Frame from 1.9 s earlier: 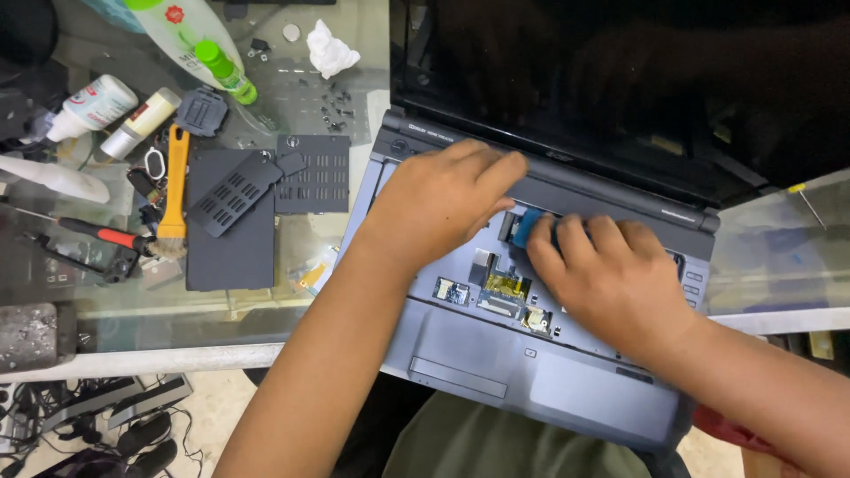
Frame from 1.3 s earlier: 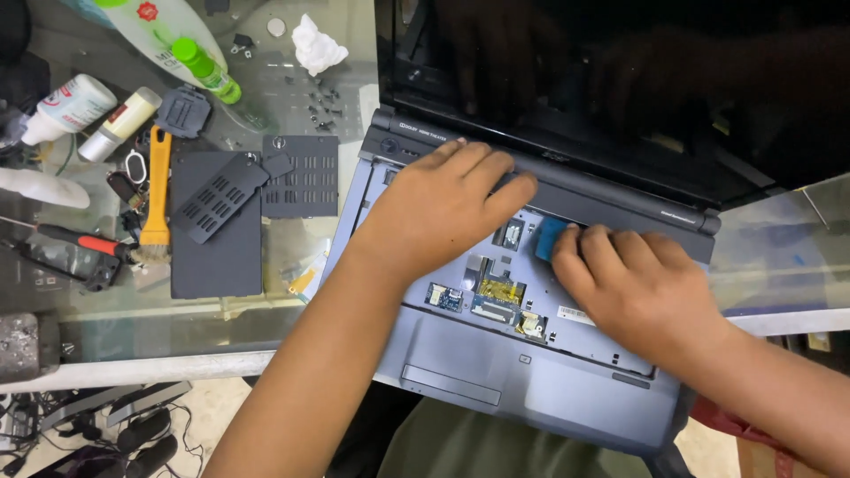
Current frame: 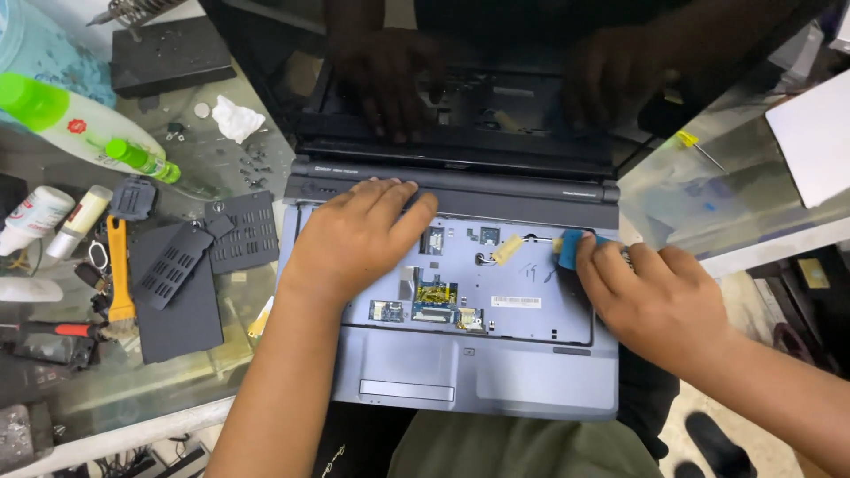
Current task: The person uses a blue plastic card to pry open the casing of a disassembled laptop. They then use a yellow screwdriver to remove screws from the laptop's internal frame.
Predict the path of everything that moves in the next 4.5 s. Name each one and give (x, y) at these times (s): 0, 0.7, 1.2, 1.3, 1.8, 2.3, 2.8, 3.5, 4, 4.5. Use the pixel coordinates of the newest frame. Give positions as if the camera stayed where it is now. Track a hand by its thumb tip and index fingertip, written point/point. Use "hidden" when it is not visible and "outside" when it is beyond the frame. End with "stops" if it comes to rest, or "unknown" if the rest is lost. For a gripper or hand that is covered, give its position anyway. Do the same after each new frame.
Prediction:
blue plastic card: (571, 248) (565, 247) (563, 243) (552, 249) (584, 242) (635, 251) (628, 247) (611, 247) (639, 237) (643, 225)
grey laptop: (452, 219) (461, 157) (457, 174) (457, 173) (460, 173) (457, 170) (461, 173) (462, 175) (466, 168) (466, 166)
left hand: (395, 196)/(421, 203) (524, 228)/(538, 190) (521, 207)/(544, 218) (551, 225)/(547, 220) (538, 204)/(543, 220) (512, 203)/(555, 199) (567, 211)/(567, 217) (568, 227)/(572, 221) (561, 213)/(576, 210) (572, 212)/(581, 202)
right hand: (604, 250)/(597, 244) (591, 263)/(574, 244) (584, 246)/(582, 240) (572, 250)/(568, 241) (609, 246)/(607, 247) (662, 252)/(646, 243) (664, 248)/(640, 241) (630, 263)/(617, 250) (650, 239)/(646, 223) (638, 225)/(627, 195)

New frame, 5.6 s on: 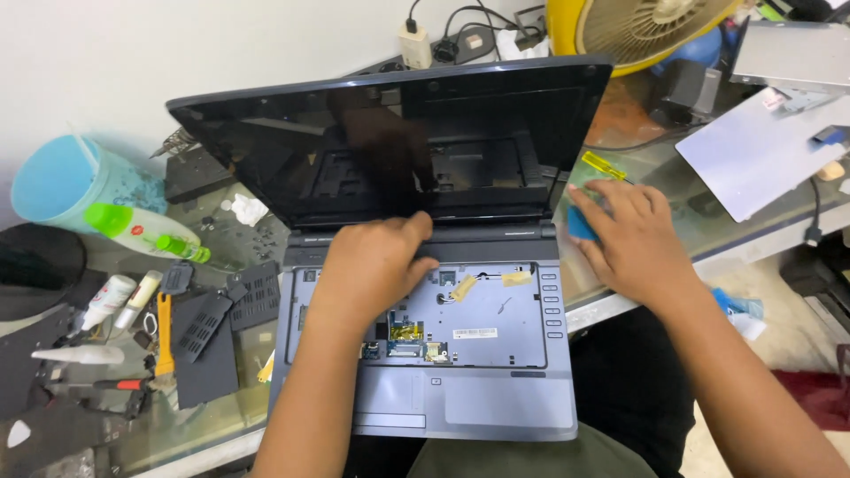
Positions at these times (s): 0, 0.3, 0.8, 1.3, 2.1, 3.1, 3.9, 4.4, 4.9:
long dark hinge cover strip: (438, 244) (438, 244) (438, 244) (438, 244) (392, 221) (336, 238) (131, 379) (218, 351) (499, 312)
grey laptop: (438, 227) (422, 238) (422, 241) (417, 236) (411, 248) stops
left hand: (431, 266)/(417, 239) (338, 271)/(283, 240) (334, 276)/(278, 252) (327, 273)/(278, 249) (260, 240)/(247, 228) (166, 314)/(140, 300) outside outside (402, 372)/(364, 351)
right hand: (573, 240)/(572, 191) (576, 255)/(564, 202) (576, 163)/(615, 100) (552, 91)/(563, 39) (498, 250)/(485, 206) (494, 254)/(513, 176) (516, 244)/(515, 231) (666, 175)/(664, 162) (618, 298)/(606, 266)

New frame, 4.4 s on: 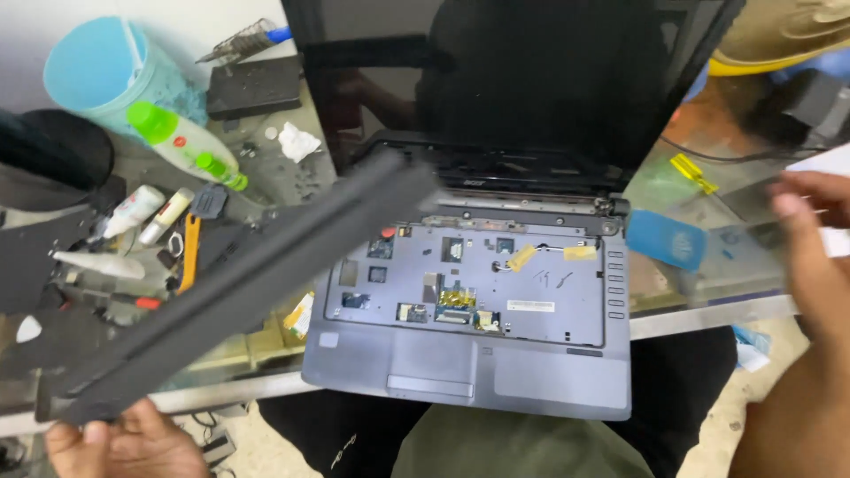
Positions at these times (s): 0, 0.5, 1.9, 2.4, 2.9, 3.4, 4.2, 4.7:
long dark hinge cover strip: (252, 284) (588, 310) (763, 134) stops
yellow screwdriver: (700, 179) (700, 179) (700, 179) (686, 170) (705, 177) (645, 190) (641, 170) (648, 144)
left hand: (105, 429)/(63, 419) (461, 349)/(427, 320) (410, 396)/(320, 311) (432, 409)/(338, 317) (448, 412)/(324, 321) (379, 341)/(356, 277) (408, 337)/(364, 286) (394, 324)/(362, 281)
right hand: (785, 194)/(786, 179) (728, 322)/(728, 285) (695, 193)/(718, 176) (698, 185)/(710, 184) (703, 187)/(722, 172) (635, 199)/(668, 161) (633, 184)/(653, 139) (635, 154)/(667, 120)

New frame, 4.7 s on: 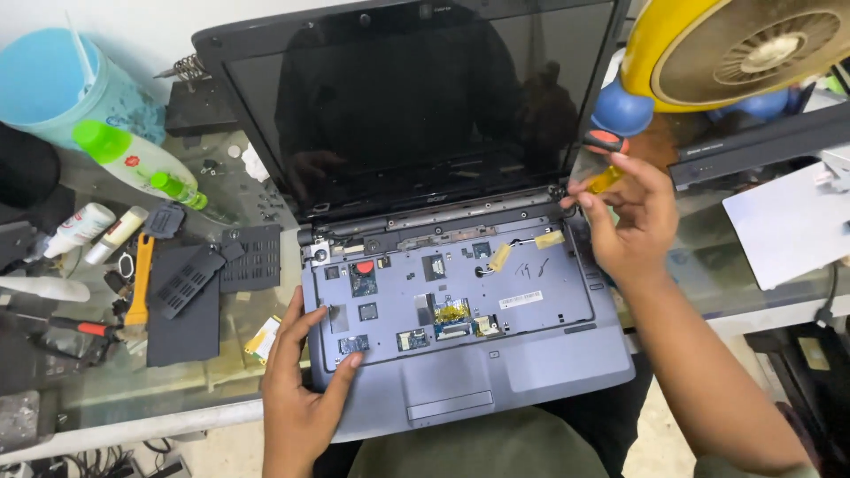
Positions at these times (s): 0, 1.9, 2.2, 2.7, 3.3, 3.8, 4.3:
yellow screwdriver: (600, 181) (594, 188) (597, 189) (582, 192) (582, 195) (581, 197) hidden
left hand: (356, 353)/(323, 309) (338, 360)/(315, 330) (343, 359)/(321, 325) (350, 351)/(326, 318) (349, 354)/(325, 323) (345, 356)/(320, 322) (339, 360)/(313, 326)
right hand: (589, 188)/(616, 160) (584, 188)/(585, 161) (584, 183)/(613, 174) (574, 193)/(591, 176) (568, 210)/(617, 210) (578, 215)/(598, 180) (574, 202)/(616, 182)

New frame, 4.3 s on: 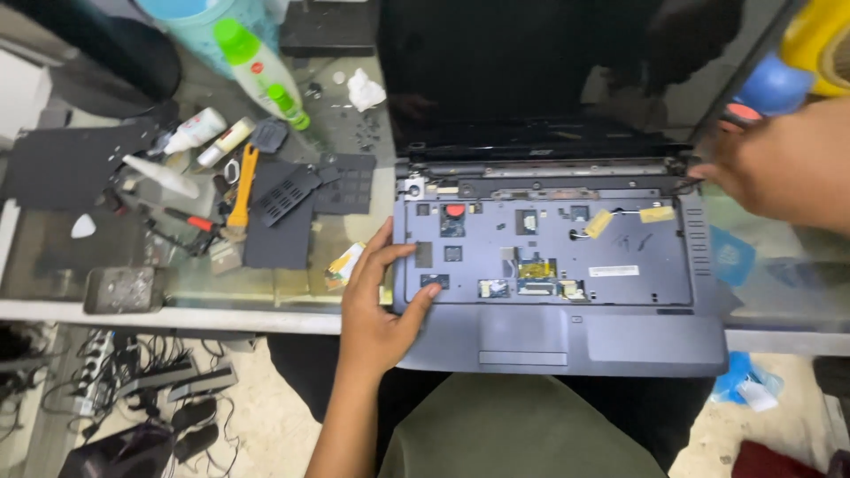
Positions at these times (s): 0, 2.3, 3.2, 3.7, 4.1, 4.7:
grey laptop: (545, 179) (508, 172) (565, 176) (541, 175) stops
left hand: (435, 286)/(414, 249) (373, 254)/(384, 259) (411, 289)/(396, 259) (429, 294)/(420, 257) (545, 326)/(540, 276) (545, 351)/(537, 308)
right hand: (693, 178)/(751, 162) (680, 193)/(680, 194) (720, 199)/(693, 183) (699, 195)/(678, 174) (644, 232)/(630, 221) (600, 345)/(559, 316)

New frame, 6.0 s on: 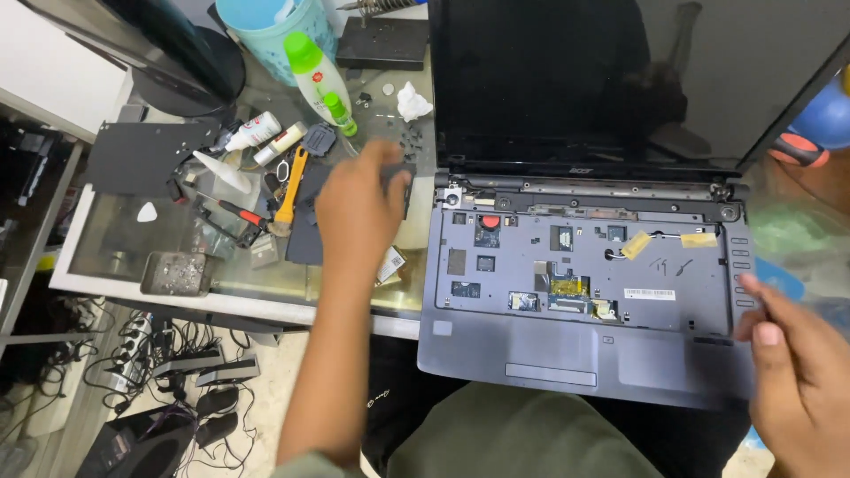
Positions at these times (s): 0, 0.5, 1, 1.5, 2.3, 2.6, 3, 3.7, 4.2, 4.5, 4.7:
yellow screwdriver: (698, 311) (632, 254) (580, 206) (579, 207) (556, 204) (549, 192) (539, 186) (523, 178) (526, 176) (522, 181) (519, 184)
left hand: (402, 181)/(399, 162) (490, 337)/(467, 239) (502, 334)/(455, 233) (506, 328)/(450, 234) (461, 335)/(448, 331) (434, 341)/(457, 330) (444, 336)/(455, 338) (493, 280)/(489, 262) (517, 201)/(507, 163) (434, 143)/(399, 95) (397, 39)/(399, 3)
right hand: (758, 324)/(753, 281) (606, 265)/(611, 247) (557, 211)/(565, 209) (555, 215)/(563, 215) (544, 213)/(552, 212) (525, 205)/(567, 195) (512, 192)/(543, 188) (513, 189)/(515, 169) (510, 181)/(511, 161) (505, 191)/(514, 177) (501, 194)/(516, 183)

